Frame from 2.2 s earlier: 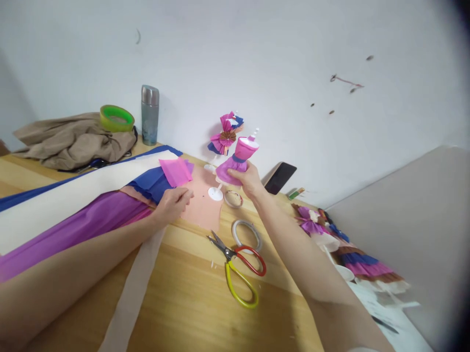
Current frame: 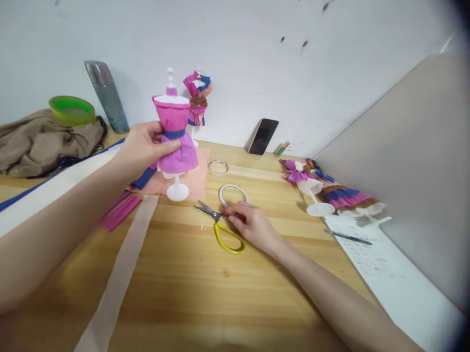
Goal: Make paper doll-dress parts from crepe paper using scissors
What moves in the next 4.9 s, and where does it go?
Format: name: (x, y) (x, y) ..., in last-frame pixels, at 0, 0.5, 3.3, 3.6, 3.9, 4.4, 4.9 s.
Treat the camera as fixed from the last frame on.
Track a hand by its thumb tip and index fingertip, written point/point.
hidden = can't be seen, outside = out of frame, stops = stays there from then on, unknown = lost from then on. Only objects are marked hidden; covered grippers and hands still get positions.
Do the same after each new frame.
mini mannequin in pink dress with blue belt: (175, 144) hidden (188, 147) stops
scissors with red and yellow handles: (220, 219) (221, 219) (243, 192) (246, 191) (243, 198) (207, 226) (192, 239)
right hand: (231, 216)/(223, 215) (233, 220)/(222, 208) (245, 205)/(245, 207) (247, 203)/(247, 204) (242, 204)/(241, 196) (217, 233)/(208, 227) (211, 261)/(196, 264)

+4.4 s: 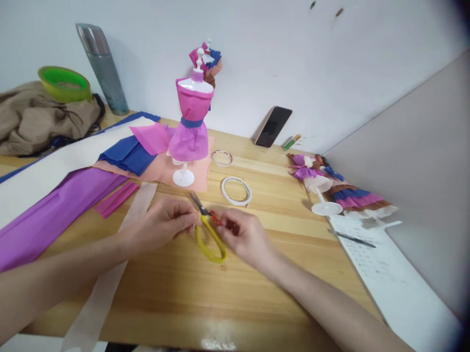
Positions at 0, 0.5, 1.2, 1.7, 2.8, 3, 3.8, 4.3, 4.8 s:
scissors with red and yellow handles: (206, 218) (191, 230) stops
left hand: (199, 216)/(193, 231) (206, 241)/(176, 249) (203, 252)/(190, 269) (213, 257)/(196, 268) (194, 213)/(176, 235) (200, 219)/(205, 234) (181, 196)/(211, 193) (189, 201)/(191, 199) (185, 200)/(190, 200)
right hand: (217, 226)/(208, 219) (210, 255)/(194, 257) (208, 260)/(202, 252) (206, 253)/(208, 252) (231, 220)/(235, 240) (216, 226)/(207, 233) (230, 207)/(221, 204) (218, 218)/(218, 228) (199, 227)/(199, 234)

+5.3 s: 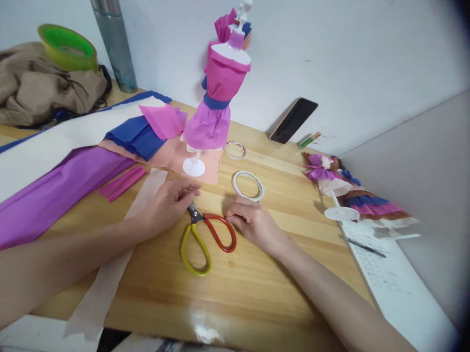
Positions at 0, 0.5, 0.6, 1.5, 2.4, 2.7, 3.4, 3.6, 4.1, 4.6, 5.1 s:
scissors with red and yellow handles: (198, 221) (198, 221) (198, 221) (193, 224) (188, 261) (188, 261) (188, 261) (188, 261) (188, 261) (188, 261) (192, 230)
long pale pink paper strip: (134, 213) (134, 213) (134, 213) (139, 243) (180, 222) (199, 226) (189, 195) (186, 191) (203, 162) (206, 164) (168, 148)
left hand: (198, 193)/(200, 194) (196, 194)/(200, 190) (196, 199)/(200, 186) (154, 178)/(156, 182) (173, 162)/(165, 165) (177, 164)/(165, 167) (147, 140)/(140, 153) (140, 136)/(136, 153) (143, 135)/(139, 148) (151, 142)/(146, 154) (124, 131)/(120, 137)
right hand: (227, 213)/(227, 221) (270, 206)/(281, 221) (276, 209)/(276, 211) (183, 258)/(196, 265) (197, 245)/(198, 197) (206, 242)/(193, 218) (210, 216)/(218, 216) (210, 210)/(221, 213) (247, 170)/(247, 176) (259, 162)/(259, 172) (215, 257)/(205, 259)

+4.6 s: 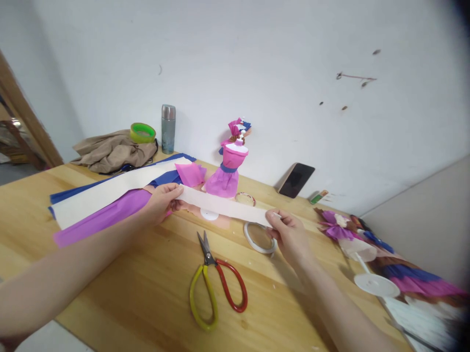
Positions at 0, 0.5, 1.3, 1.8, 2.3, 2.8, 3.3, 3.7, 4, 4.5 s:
mini mannequin in pink dress with blue belt: (227, 174) (227, 174) (227, 174) (226, 175) (227, 175) (228, 175) (226, 175) (228, 167) (233, 170) (241, 169)
scissors with red and yellow handles: (211, 263) (209, 264) (245, 264) stops
long pale pink paper strip: (224, 207) (196, 193) (186, 199) (192, 207) (199, 205) (207, 211) (196, 207) (194, 197) (199, 200) (210, 209)
small dark blue paper piece: (167, 178) (167, 178) (167, 178) (167, 178) (167, 178) (167, 178) (167, 178) (172, 180) (189, 185) (195, 194)
left hand: (187, 189)/(181, 196) (169, 180)/(167, 183) (163, 179)/(169, 179) (182, 195)/(175, 201) (193, 208)/(194, 213) (198, 212)/(201, 213) (186, 199)/(191, 197) (176, 194)/(174, 199) (189, 204)/(182, 209) (192, 220)/(192, 224)
right hand: (266, 211)/(268, 221) (228, 302)/(218, 302) (230, 238)/(230, 237) (209, 209)/(217, 212) (226, 200)/(229, 205) (226, 202)/(228, 206) (211, 210)/(217, 212) (213, 199)/(216, 208) (218, 197)/(218, 207) (225, 196)/(222, 202)

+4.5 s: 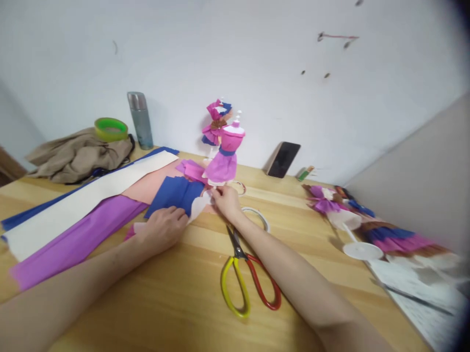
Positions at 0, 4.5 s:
long pale pink paper strip: (197, 207) (174, 212)
small dark blue paper piece: (175, 196) (176, 206)
left hand: (180, 221)/(181, 226) (145, 187)/(151, 187)
right hand: (213, 189)/(211, 196) (200, 279)/(199, 288)

